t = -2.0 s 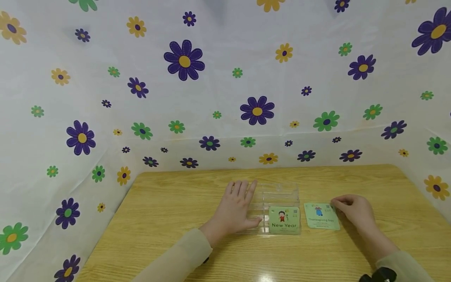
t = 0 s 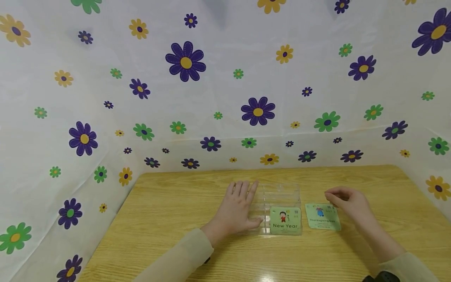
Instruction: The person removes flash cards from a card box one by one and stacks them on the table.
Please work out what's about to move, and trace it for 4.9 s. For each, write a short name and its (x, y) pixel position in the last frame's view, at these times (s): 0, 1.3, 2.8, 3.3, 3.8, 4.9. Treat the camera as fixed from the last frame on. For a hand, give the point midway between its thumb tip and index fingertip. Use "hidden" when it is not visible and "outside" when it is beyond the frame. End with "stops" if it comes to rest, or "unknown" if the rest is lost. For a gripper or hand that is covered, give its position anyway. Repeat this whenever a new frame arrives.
right hand: (312, 191) (302, 196) (290, 204) (288, 205) stops

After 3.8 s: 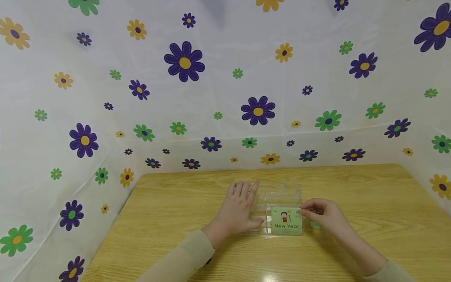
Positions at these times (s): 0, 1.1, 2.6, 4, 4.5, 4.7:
green New Year flash card: (287, 220) (286, 220) (287, 216) (289, 212) (291, 210) (292, 210)
right hand: (288, 206) (287, 208) (287, 202) (289, 197) (291, 195) (292, 194)

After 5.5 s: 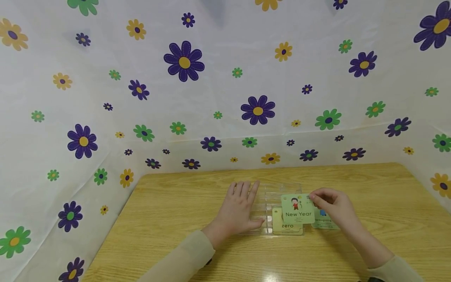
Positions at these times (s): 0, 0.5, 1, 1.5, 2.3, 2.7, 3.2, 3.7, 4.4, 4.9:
green New Year flash card: (298, 209) (301, 207) (306, 205) (311, 204) (320, 202) (325, 202) (327, 204) (328, 206) (326, 209) (326, 211)
right hand: (297, 193) (301, 192) (305, 190) (309, 189) (318, 188) (321, 189) (323, 191) (324, 193) stops

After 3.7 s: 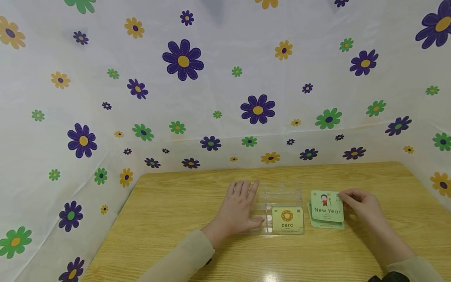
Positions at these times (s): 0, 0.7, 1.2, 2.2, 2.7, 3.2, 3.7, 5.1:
green New Year flash card: (327, 206) (325, 209) (325, 211) (326, 212) (326, 212) stops

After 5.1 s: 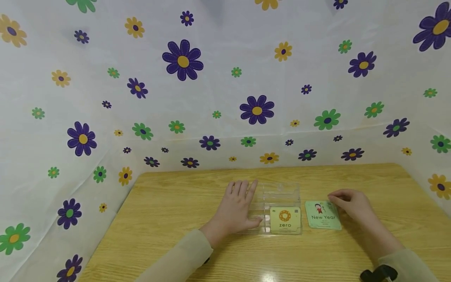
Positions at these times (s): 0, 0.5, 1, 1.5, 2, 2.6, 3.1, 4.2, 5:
right hand: (317, 193) (308, 193) (303, 197) (298, 194) (296, 190) (291, 194) (288, 198) (287, 201) (286, 202)

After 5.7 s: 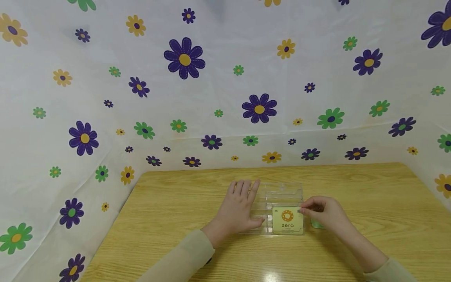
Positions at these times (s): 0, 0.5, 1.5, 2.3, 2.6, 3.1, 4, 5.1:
yellow zero flash card: (288, 220) (288, 220) (288, 219) (288, 216) (289, 216) (289, 214) (291, 212) (298, 208)
right hand: (288, 206) (288, 206) (289, 204) (288, 202) (289, 201) (289, 199) (291, 197) (298, 192)

